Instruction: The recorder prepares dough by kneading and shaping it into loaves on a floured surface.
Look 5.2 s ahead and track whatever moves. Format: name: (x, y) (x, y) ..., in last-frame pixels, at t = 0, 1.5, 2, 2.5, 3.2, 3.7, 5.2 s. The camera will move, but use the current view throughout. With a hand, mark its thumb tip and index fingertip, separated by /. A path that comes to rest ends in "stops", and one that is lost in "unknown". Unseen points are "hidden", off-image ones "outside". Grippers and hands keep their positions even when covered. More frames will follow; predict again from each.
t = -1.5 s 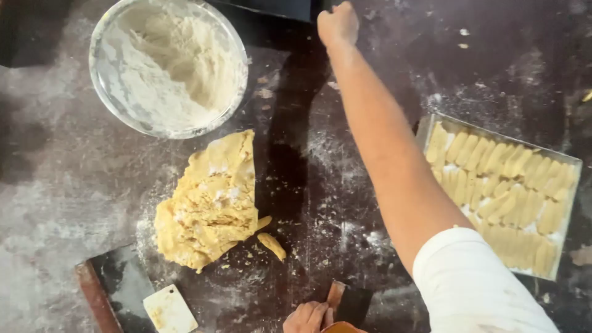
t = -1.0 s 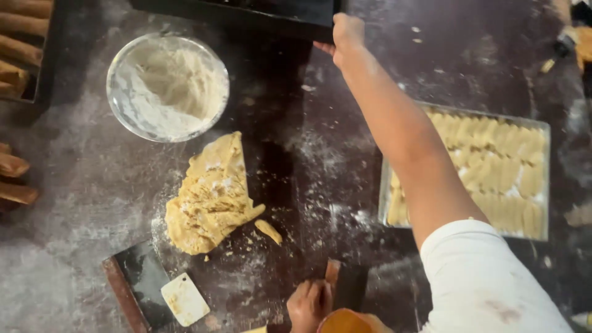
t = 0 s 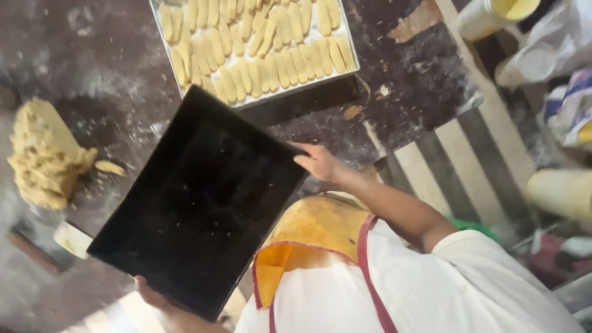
black baking tray: (199, 202) (233, 197) stops
pale dough strip: hidden (244, 141) (210, 142) (206, 142) stops
pale dough strip: hidden (223, 103) (223, 103) (222, 99) (216, 115) (200, 163) (208, 129)
left hand: (134, 281)/(146, 257) (214, 192)/(218, 182) (188, 162)/(188, 162) (186, 172)/(178, 172) (228, 185)/(224, 181) (212, 172)/(214, 166) (222, 134)/(209, 128)
right hand: (297, 159)/(290, 145) (222, 152)/(213, 149) (191, 137)/(183, 142) (242, 80)/(232, 79) (232, 104)/(229, 95) (218, 145)/(198, 149) (215, 81)/(219, 68)

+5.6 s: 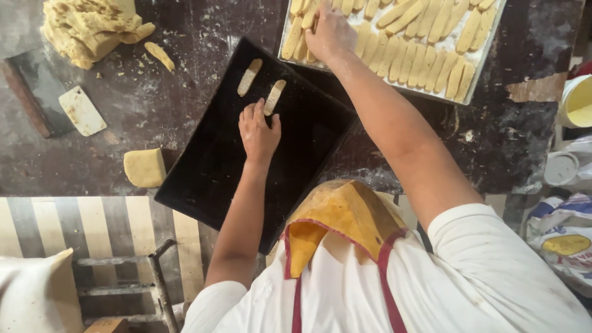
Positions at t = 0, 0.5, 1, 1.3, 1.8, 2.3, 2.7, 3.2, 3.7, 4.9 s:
pale dough strip: (250, 77) (250, 74) (254, 80) (252, 93) stops
pale dough strip: (275, 97) (275, 97) (275, 97) (281, 86) (288, 100) (283, 111) stops
pale dough strip: (312, 52) (314, 48) (323, 55) (333, 88) (336, 111) (309, 119) (301, 117) (307, 125) stops
pale dough strip: (341, 51) (341, 51) (341, 51) (341, 51) (341, 51) (341, 51) (341, 51) (335, 49) (317, 104) (334, 138)
left hand: (275, 115)/(262, 98) (268, 96)/(256, 79) (255, 87)/(250, 70) (285, 98)/(284, 80) (293, 105)/(283, 87) (292, 124)/(302, 123) (293, 126)/(293, 121) (289, 142)/(285, 132) (296, 131)/(303, 126) (305, 154)/(300, 144)
right hand: (307, 30)/(321, 12) (318, 33)/(326, 20) (334, 40)/(329, 34) (342, 78)/(337, 67) (339, 100)/(336, 90) (314, 104)/(306, 94) (319, 92)/(314, 85) (342, 38)/(341, 24) (331, 102)/(324, 97) (360, 35)/(363, 26)

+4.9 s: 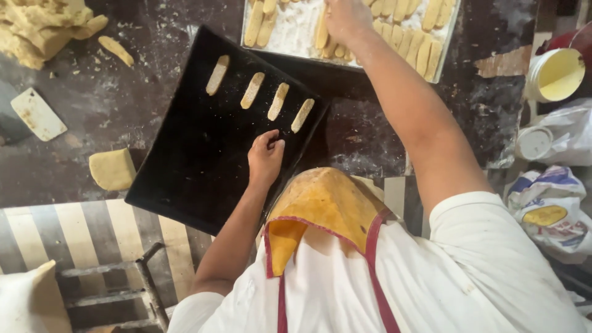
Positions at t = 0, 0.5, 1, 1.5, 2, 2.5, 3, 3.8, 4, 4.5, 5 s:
pale dough strip: (322, 30) (274, 75) (197, 122) stops
pale dough strip: (265, 31) (265, 31) (265, 31) (265, 31) (265, 31) (265, 31) (265, 31) (267, 33) (262, 38) (227, 152) (218, 135)
left hand: (281, 142)/(276, 133) (266, 131)/(269, 124) (195, 127)/(193, 122) (203, 151)/(194, 144) (241, 146)/(236, 138) (245, 148)/(241, 139) (249, 150)/(246, 141) (255, 150)/(251, 140) (255, 148)/(252, 139) (226, 136)/(247, 130) (222, 138)/(219, 132)
right hand: (328, 15)/(331, 6) (288, 77)/(284, 74) (217, 106)/(202, 103) (298, 15)/(300, 13) (287, 11)/(296, 8) (297, 12)/outside (291, 6)/(289, 0) (284, 5)/outside (286, 11)/outside (251, 128)/(244, 128) (233, 109)/(222, 104)

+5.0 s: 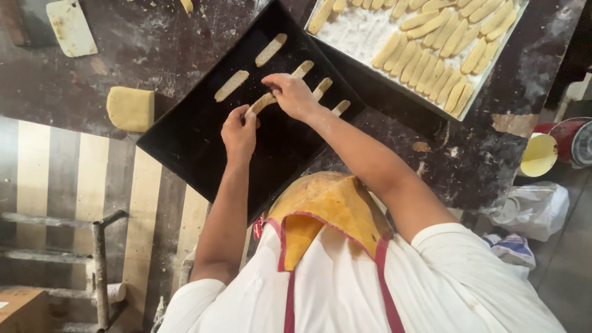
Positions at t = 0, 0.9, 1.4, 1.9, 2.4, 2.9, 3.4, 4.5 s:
pale dough strip: (321, 16) (321, 16) (323, 19) (343, 9) (285, 123) (279, 125) stops
pale dough strip: (386, 50) (386, 50) (386, 50) (386, 50) (386, 50) (386, 50) (378, 53) (300, 136)
left hand: (252, 112)/(249, 106) (255, 119)/(246, 100) (272, 124)/(266, 109) (277, 125)/(272, 112) (274, 130)/(276, 123) (269, 143)/(261, 132) (260, 140)/(256, 131) (284, 152)/(282, 147)
right hand: (273, 88)/(264, 79) (314, 44)/(312, 40) (321, 27)/(316, 27) (355, 7)/outside (296, 114)/(294, 109) (299, 117)/(293, 110) (388, 40)/(393, 29) (319, 131)/(304, 123)

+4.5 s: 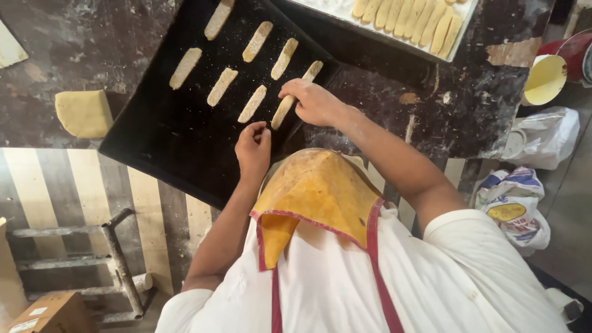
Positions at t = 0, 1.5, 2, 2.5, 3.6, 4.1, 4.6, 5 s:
pale dough strip: (282, 111) (293, 106) (269, 103) stops
pale dough strip: (361, 7) (361, 7) outside (240, 85) (145, 92) (150, 91) stops
left hand: (268, 131)/(266, 125) (286, 128)/(283, 104) (293, 122)/(288, 104) (215, 96)/(232, 90) (141, 117)/(120, 108) (237, 121)/(225, 109) (258, 125)/(250, 112) (255, 128)/(247, 117)

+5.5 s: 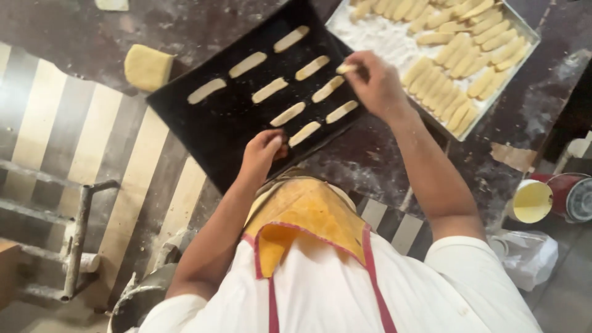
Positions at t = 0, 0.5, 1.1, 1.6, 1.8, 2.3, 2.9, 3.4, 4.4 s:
pale dough strip: (348, 68) (214, 113) (223, 109) stops
pale dough strip: (435, 39) (435, 39) (435, 39) (435, 39) (425, 45) (401, 55) (410, 58) (321, 85) (227, 125)
left hand: (278, 136)/(280, 131) (206, 118)/(209, 112) (199, 126)/(190, 115) (264, 146)/(259, 134) (268, 149)/(264, 138) (271, 148)/(268, 138) (272, 160)/(270, 149) (267, 129)/(277, 130) (215, 135)/(211, 125)
right hand: (351, 65)/(355, 56) (237, 113)/(214, 94) (345, 88)/(344, 78) (441, 50)/(448, 46) (441, 45)/(451, 42) (426, 45)/(430, 43) (424, 49)/(431, 48) (334, 87)/(328, 80) (365, 74)/(363, 70)

